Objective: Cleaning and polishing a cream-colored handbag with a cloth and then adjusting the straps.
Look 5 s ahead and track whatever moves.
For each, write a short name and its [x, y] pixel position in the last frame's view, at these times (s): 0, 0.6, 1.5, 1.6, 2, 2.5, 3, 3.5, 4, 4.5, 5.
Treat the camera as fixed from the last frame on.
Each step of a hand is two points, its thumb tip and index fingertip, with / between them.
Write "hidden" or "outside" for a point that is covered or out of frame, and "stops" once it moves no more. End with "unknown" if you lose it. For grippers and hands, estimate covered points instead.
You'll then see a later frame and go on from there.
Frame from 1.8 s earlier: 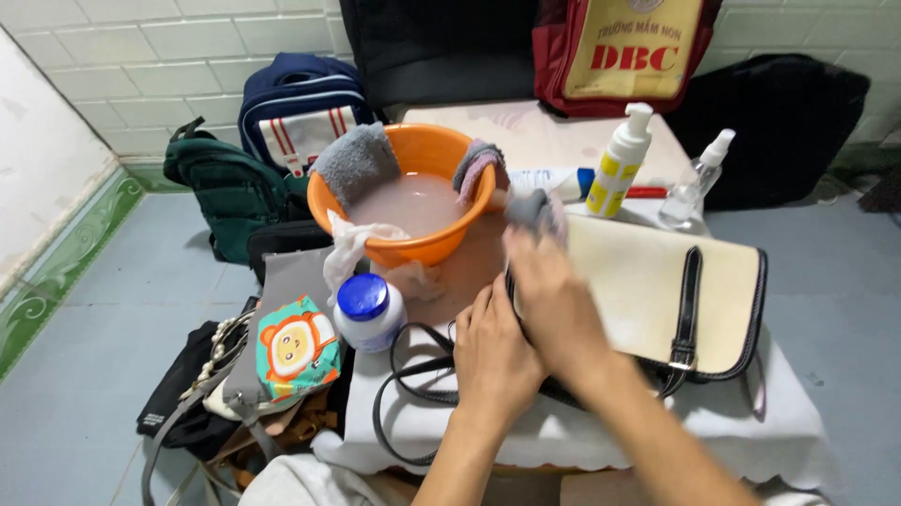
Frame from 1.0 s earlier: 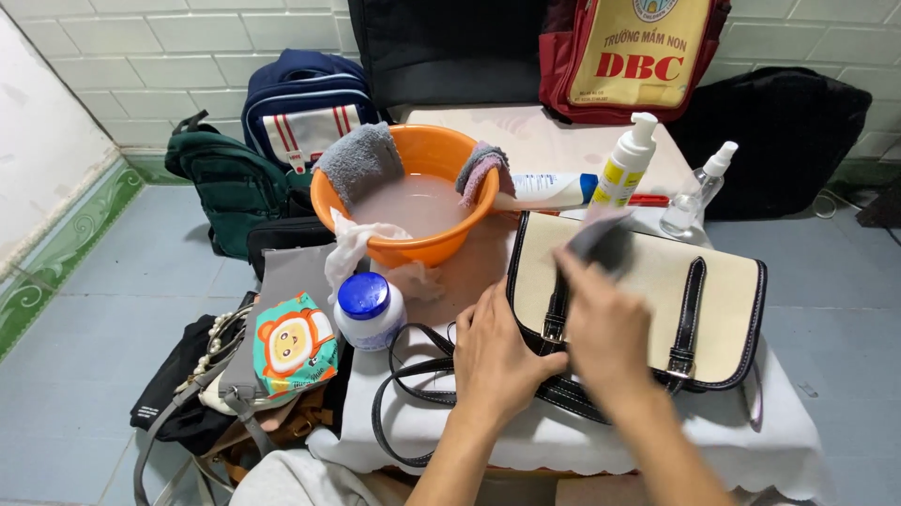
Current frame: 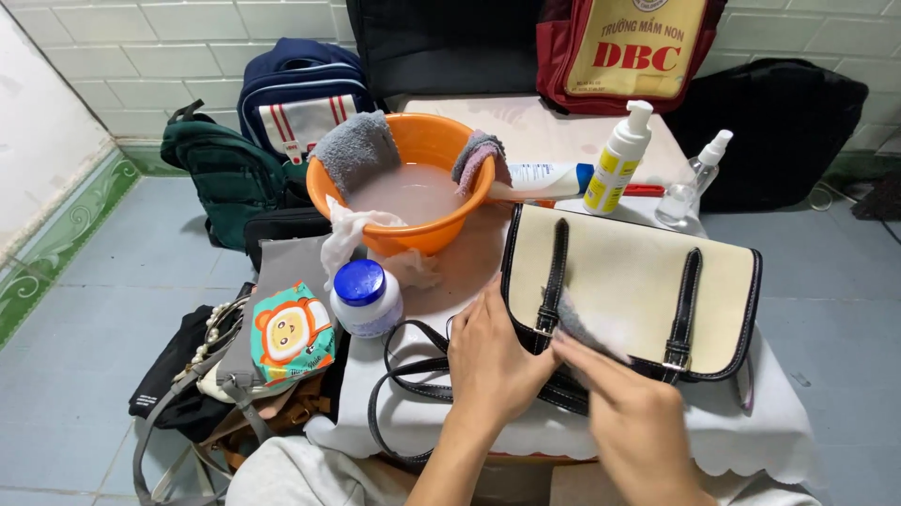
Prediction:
pink and gray cleaning cloth: [588, 326] [686, 391] [846, 218] [791, 152] [591, 295] [725, 100] [558, 315] [635, 186] [499, 296] [826, 199] [626, 369]
cream handbag with black trim and straps: [629, 291] [628, 286] [627, 290] [628, 290] [630, 294] [614, 285] [635, 297] [627, 298] [584, 326] [598, 331] [593, 327]
left hand: [561, 337]/[507, 277] [556, 352]/[501, 280] [556, 346]/[502, 278] [556, 348]/[504, 278] [557, 343]/[511, 279] [558, 346]/[505, 278] [565, 348]/[516, 279] [553, 363]/[505, 298] [535, 399]/[460, 317] [606, 413]/[545, 267] [612, 402]/[550, 253]
right hand: [602, 385]/[567, 337] [764, 314]/[714, 312] [894, 208]/[863, 207] [759, 206]/[751, 204] [566, 333]/[564, 307] [727, 155]/[715, 152] [565, 357]/[550, 328] [643, 207]/[624, 188] [516, 370]/[478, 333] [815, 246]/[808, 220] [650, 382]/[635, 359]

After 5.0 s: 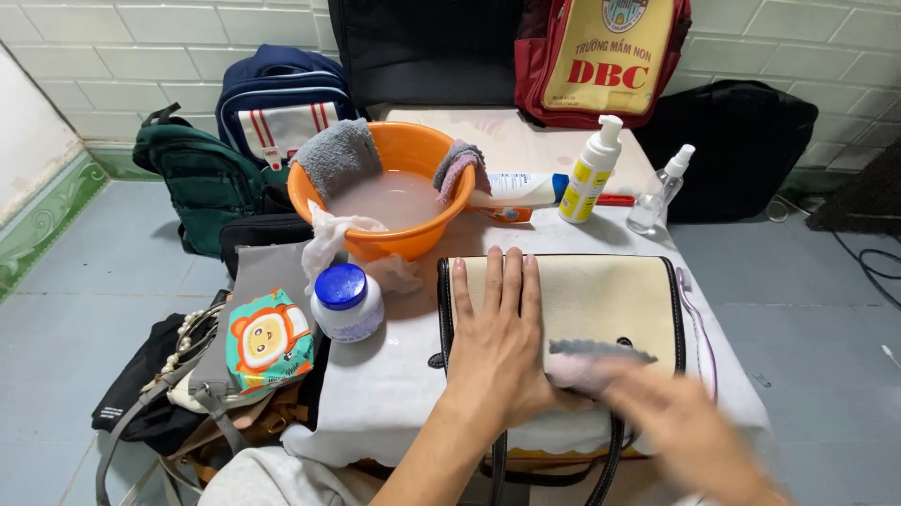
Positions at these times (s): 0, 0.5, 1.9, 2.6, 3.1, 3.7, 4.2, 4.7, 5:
pink and gray cleaning cloth: [594, 365] [665, 279] [393, 168] [390, 167] [385, 165] [384, 159] [376, 139] [384, 100] [377, 130]
cream handbag with black trim and straps: [563, 326] [569, 325] [548, 285] stops
left hand: [581, 397]/[524, 256] [591, 405]/[526, 261] [377, 166]/[357, 157] [374, 145]/[384, 145] [389, 177]/[374, 158] [389, 182]/[375, 163] [373, 171]/[364, 155] [379, 141]/[365, 94] [369, 160]/[363, 112]
right hand: [616, 377]/[603, 356] [643, 336]/[631, 291] [383, 134]/[383, 149] [374, 119]/[369, 142] [391, 106]/[391, 145] [401, 89]/[382, 143] [397, 118]/[388, 131] [400, 65]/[393, 100] [406, 59]/[396, 122]

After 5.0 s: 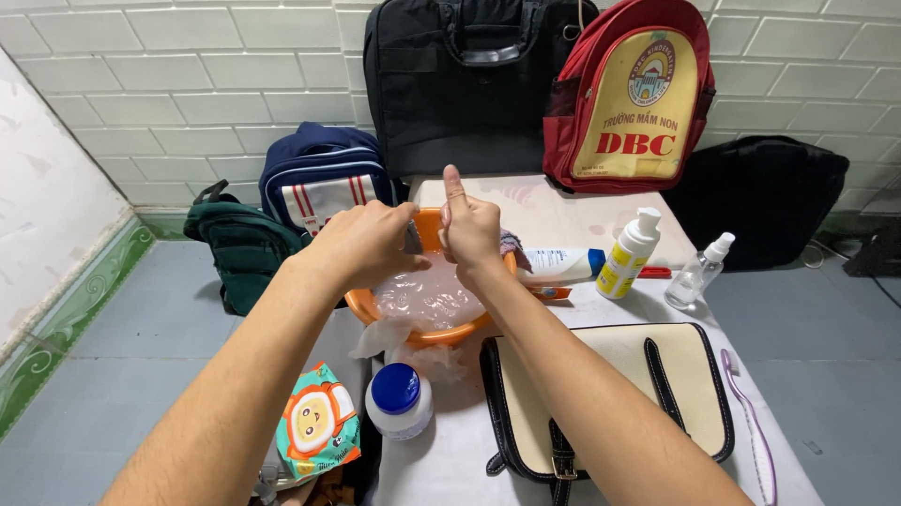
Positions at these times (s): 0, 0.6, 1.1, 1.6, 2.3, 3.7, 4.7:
pink and gray cleaning cloth: [422, 228] [425, 202] [486, 253] [495, 258] [514, 270] [508, 289] [508, 289]
white plastic jar: [400, 410] [400, 410] [400, 410] [400, 410] hidden [399, 440] [434, 430]
blue jar lid: [396, 388] [396, 388] [396, 388] [396, 388] [396, 388] [406, 403] [433, 405]
left hand: [417, 263]/[410, 214] [419, 246]/[412, 203] [460, 260]/[454, 252] [448, 260]/[437, 278] [505, 283]/[505, 279] [434, 453]/[366, 403] [468, 445]/[410, 394]
right hand: [453, 169]/[443, 226] [435, 180]/[440, 212] [488, 238]/[473, 227] [546, 260]/[539, 246] [551, 287]/[543, 266] [474, 455]/[474, 410] outside/[590, 500]

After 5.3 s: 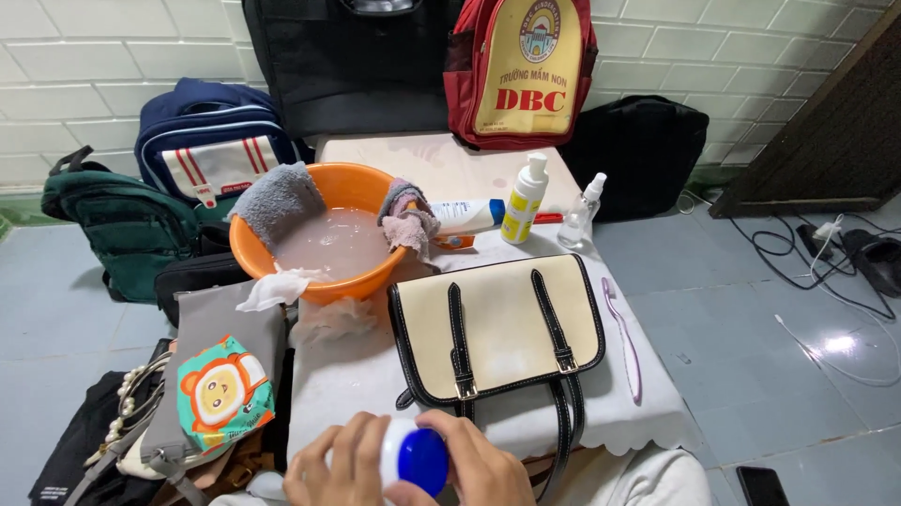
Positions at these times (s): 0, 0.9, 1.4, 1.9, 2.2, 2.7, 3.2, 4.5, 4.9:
white plastic jar: [387, 457] [316, 478] [271, 491] [292, 452] [303, 443] [285, 455] [301, 447] [282, 461] [314, 453]
blue jar lid: [422, 461] [372, 421] [345, 399] [339, 403] [339, 403] [339, 403] [339, 403] [331, 400] [301, 435]
right hand: [388, 480]/[420, 419] outside/[373, 501] [345, 428]/[355, 395] [372, 463]/[311, 433] outside/[333, 488] [392, 453]/[336, 428] [366, 459]/[326, 467] [335, 433]/[330, 343] [311, 478]/[301, 375]

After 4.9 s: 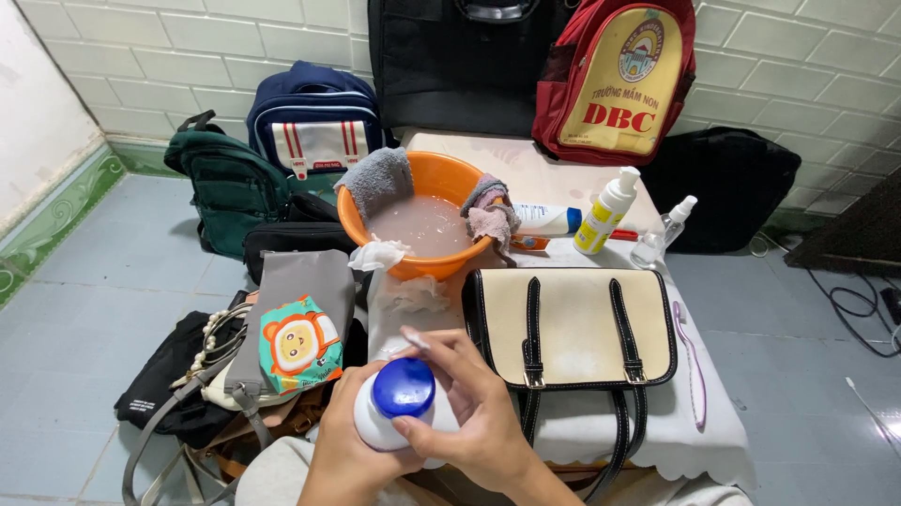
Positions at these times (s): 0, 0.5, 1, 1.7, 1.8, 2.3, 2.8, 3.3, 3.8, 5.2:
cream handbag with black trim and straps: [569, 327] [569, 327] [569, 327] [569, 327] [569, 327] [563, 337] [567, 329] [580, 338] stops
white plastic jar: [387, 415] [388, 419] [409, 382] [418, 343] stops
blue jar lid: [403, 388] [412, 403] [428, 370] [417, 323] stops
left hand: [422, 457]/[397, 370] [411, 463]/[395, 377] [441, 410]/[408, 342] [451, 354]/[399, 314] [454, 358]/[384, 314] [535, 339]/[530, 330] [519, 320]/[531, 313] [537, 313]/[545, 325] [550, 346]/[547, 357] [545, 310]/[539, 336]
right hand: [400, 431]/[399, 337] [407, 445]/[395, 333] [410, 401]/[449, 299] [543, 317]/[549, 290] [538, 319]/[545, 289] [545, 321]/[544, 275] [561, 325]/[533, 301] [580, 368]/[549, 341] [562, 290]/[556, 255] [526, 387]/[567, 329]

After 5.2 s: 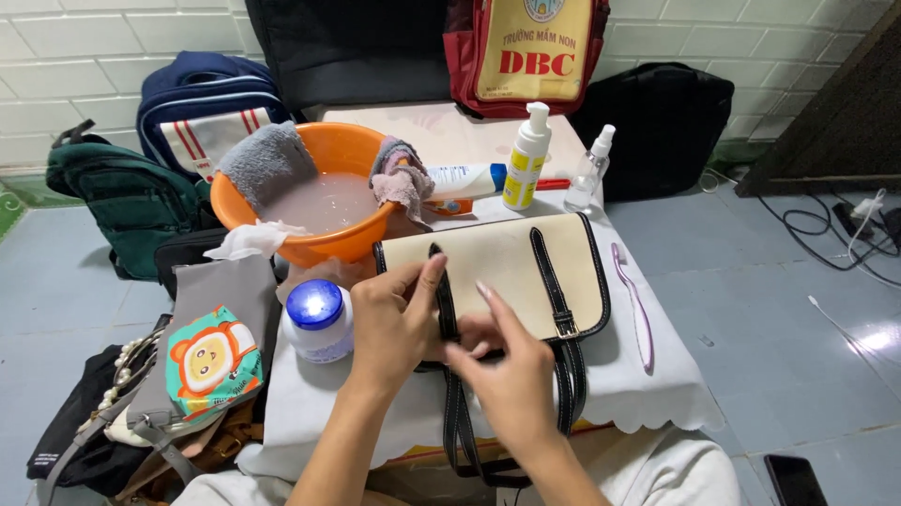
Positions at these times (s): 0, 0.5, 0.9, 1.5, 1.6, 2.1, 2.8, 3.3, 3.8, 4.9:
left hand: [441, 263]/[443, 293] [441, 265]/[438, 244] [449, 256]/[442, 251] [441, 242]/[450, 260] [439, 247]/[442, 251] [445, 253]/[444, 248] [449, 260]/[449, 252] [449, 259]/[447, 251] [419, 247]/[433, 263] [364, 231]/[414, 216]
right hand: [440, 351]/[477, 281] [424, 308]/[461, 233] [427, 309]/[466, 231] [429, 311]/[467, 236] [431, 322]/[460, 251] [430, 292]/[451, 232] [430, 298]/[470, 223] [442, 286]/[484, 219] [426, 294]/[456, 230] [436, 302]/[457, 225]

